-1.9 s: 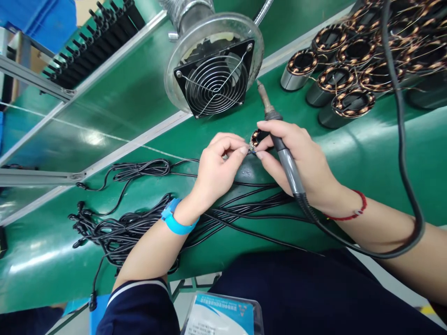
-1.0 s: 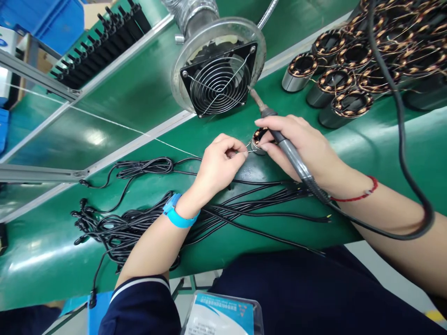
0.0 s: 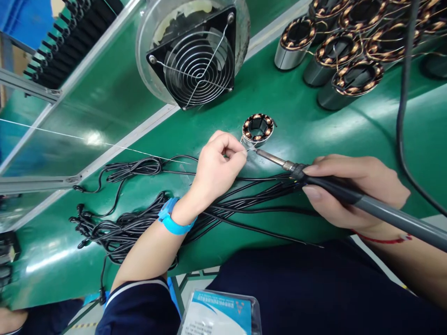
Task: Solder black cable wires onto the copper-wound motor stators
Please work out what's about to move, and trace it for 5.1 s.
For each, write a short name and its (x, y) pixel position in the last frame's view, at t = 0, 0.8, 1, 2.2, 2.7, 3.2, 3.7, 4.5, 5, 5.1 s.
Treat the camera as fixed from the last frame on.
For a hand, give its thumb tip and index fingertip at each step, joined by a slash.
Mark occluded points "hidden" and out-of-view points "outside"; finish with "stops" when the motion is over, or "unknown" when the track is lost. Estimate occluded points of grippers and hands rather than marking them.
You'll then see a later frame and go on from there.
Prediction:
soldering iron: (346, 193) (332, 163) (307, 136) (269, 148) stops
copper-wound motor stator: (258, 129) (258, 129) (255, 131) (257, 147) (258, 152) (256, 158) (256, 158) hidden hidden hidden
thin solder wire: (101, 142) (104, 143) (95, 140) (74, 149) stops
left hand: (239, 155)/(241, 157) (241, 153)/(241, 156) (240, 153)/(240, 156) (234, 139)/(229, 148) (251, 152)/(234, 153) (236, 149)/(229, 153) (243, 148)/(239, 151) (238, 149)/(242, 152) (236, 151)/(237, 153) (237, 150)/(237, 153)
right hand: (299, 183)/(296, 172) (292, 159)/(274, 135) (271, 137)/(249, 114) (252, 153)/(235, 128) (252, 160)/(238, 131) (251, 142)/(234, 122) (252, 143)/(236, 123) (252, 147)/(237, 125) (252, 149)/(239, 130) (252, 148)/(240, 129)

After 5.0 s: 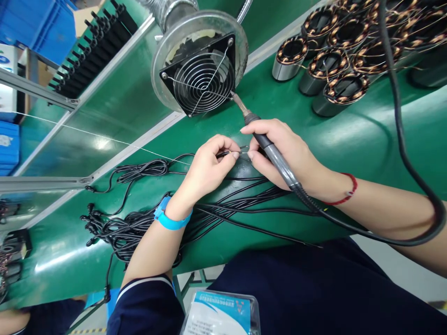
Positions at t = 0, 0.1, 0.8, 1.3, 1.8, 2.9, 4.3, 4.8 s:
soldering iron: (269, 149) (269, 149) (274, 145) (270, 150) (287, 130) (306, 117) (315, 128) (295, 133)
copper-wound motor stator: hidden hidden (259, 152) (256, 151) (218, 136) (188, 123) stops
copper-wound motor stator: hidden hidden hidden hidden hidden hidden (279, 137) (271, 143)
thin solder wire: (105, 138) (105, 138) (105, 138) (105, 138) (105, 138) outside outside (46, 123)
left hand: (237, 153)/(238, 155) (238, 153)/(239, 156) (236, 146)/(237, 147) (244, 147)/(242, 159) (193, 124)/(200, 132) (216, 144)/(217, 153) (184, 121)/(198, 134) (250, 151)/(247, 159)
right hand: (251, 151)/(239, 134) (252, 150)/(240, 133) (256, 156)/(246, 127) (253, 152)/(242, 135) (263, 137)/(255, 110) (272, 132)/(267, 106) (310, 133)/(283, 137) (273, 152)/(264, 129)

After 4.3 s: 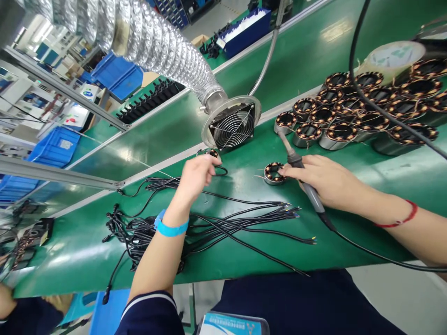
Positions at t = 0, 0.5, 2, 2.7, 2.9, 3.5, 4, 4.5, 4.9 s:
soldering iron: (300, 172) (286, 173) (287, 174) (313, 165) (302, 170) (291, 174) (290, 174) (307, 170) (316, 178)
coiled black cable: (237, 200) (237, 200) (237, 200) (202, 188) (202, 186) (204, 187) (205, 187) stops
thin solder wire: (122, 154) (146, 150) stops
left hand: (210, 155)/(218, 163) (254, 181)/(251, 186) (266, 187)/(258, 193) (261, 195)/(256, 197) (256, 189)/(253, 192) (256, 179)/(253, 188) (264, 186)/(261, 190) (254, 180)/(252, 183) (256, 181)/(254, 185)
right hand: (297, 175)/(279, 175) (271, 184)/(265, 167) (270, 185)/(265, 166) (287, 171)/(285, 149) (276, 176)/(275, 154) (264, 180)/(268, 158) (266, 180)/(269, 160) (283, 166)/(280, 145) (301, 172)/(295, 173)

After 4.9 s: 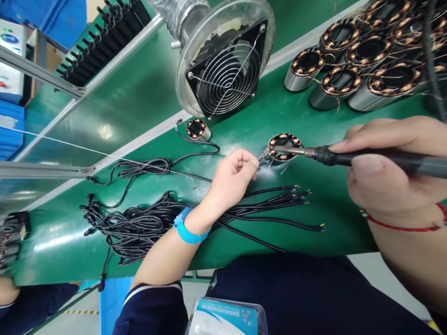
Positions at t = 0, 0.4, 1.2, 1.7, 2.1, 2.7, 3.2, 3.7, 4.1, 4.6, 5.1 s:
soldering iron: (370, 159) (358, 168) (352, 165) (351, 164) (334, 158) (307, 155) (302, 153) (301, 157) (288, 149) (356, 200) (348, 201)
copper-wound motor stator: (284, 149) (284, 149) (284, 149) (284, 149) (284, 149) (281, 152) (278, 149) (279, 152) (275, 153) (282, 150) (282, 150)
left hand: (257, 162)/(255, 167) (258, 161)/(256, 167) (256, 162)/(255, 167) (255, 160)/(254, 166) (254, 160)/(254, 165) (255, 158)/(253, 164) (255, 157)/(252, 165) (251, 162)/(253, 170) (248, 159)/(249, 164) (252, 163)/(251, 168) (252, 163)/(250, 169)
right hand: (342, 150)/(324, 150) (328, 161)/(311, 160) (334, 159)/(320, 159) (339, 160)/(317, 154) (294, 159)/(299, 123) (277, 161)/(273, 127) (269, 161)/(268, 129) (273, 163)/(264, 134) (267, 149)/(259, 126) (311, 187)/(316, 174) (304, 191)/(304, 184)

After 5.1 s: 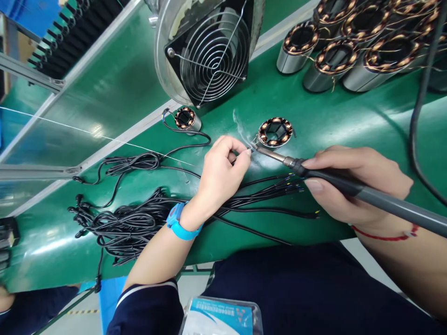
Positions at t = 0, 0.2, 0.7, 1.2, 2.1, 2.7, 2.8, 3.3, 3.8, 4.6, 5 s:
soldering iron: (346, 184) (344, 185) (334, 173) (300, 154) (295, 151) (299, 147) (329, 155) (368, 205) (362, 205) (352, 157) (311, 144)
copper-wound motor stator: (275, 134) (275, 134) (275, 134) (269, 136) (265, 135) (271, 136) (275, 134) (275, 134) (275, 134) (275, 134) (270, 135)
left hand: (245, 152)/(243, 158) (244, 151)/(242, 157) (245, 150)/(243, 156) (245, 149)/(244, 156) (246, 153)/(253, 159) (246, 155)/(250, 157) (247, 156)/(252, 159) (249, 156)/(256, 164) (251, 156)/(255, 164) (251, 154)/(255, 162) (254, 153)/(259, 159)
right hand: (299, 177)/(299, 169) (299, 177)/(297, 169) (291, 170)/(282, 149) (269, 156)/(260, 128) (268, 150)/(257, 122) (272, 148)/(262, 118) (288, 150)/(281, 115) (324, 192)/(319, 180) (319, 193)/(313, 183) (296, 149)/(275, 120) (277, 140)/(259, 124)

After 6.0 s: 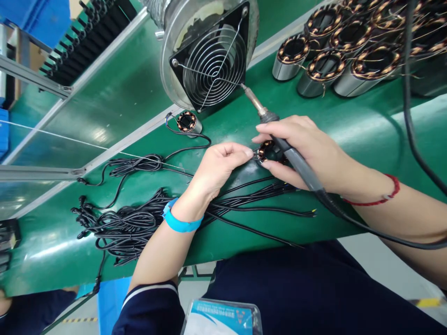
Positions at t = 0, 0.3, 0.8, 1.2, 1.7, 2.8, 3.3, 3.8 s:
soldering iron: (288, 151) (290, 156) (317, 134) (321, 143) (324, 137) hidden hidden (302, 135)
copper-wound motor stator: (188, 123) (188, 123) (188, 123) (188, 123) (157, 113) outside stops
copper-wound motor stator: (270, 154) (270, 151) (210, 143) (190, 134) (149, 113) outside stops
coiled black cable: (137, 165) (137, 165) (137, 165) (137, 165) (119, 168) (158, 164) outside (36, 76)
coiled black cable: (180, 170) (180, 171) (134, 167) (128, 166) (113, 166) (154, 160) outside (43, 74)
left hand: (254, 152)/(248, 156) (256, 155)/(252, 163) (189, 130)/(193, 134) (198, 136)/(191, 127) (169, 122)/(169, 120) (145, 187)/(140, 179) outside (200, 170)/(197, 180)
right hand: (263, 161)/(251, 132) (263, 151)/(252, 135) (285, 133)/(278, 105) (286, 135)/(275, 114) (287, 137)/(271, 115) unknown

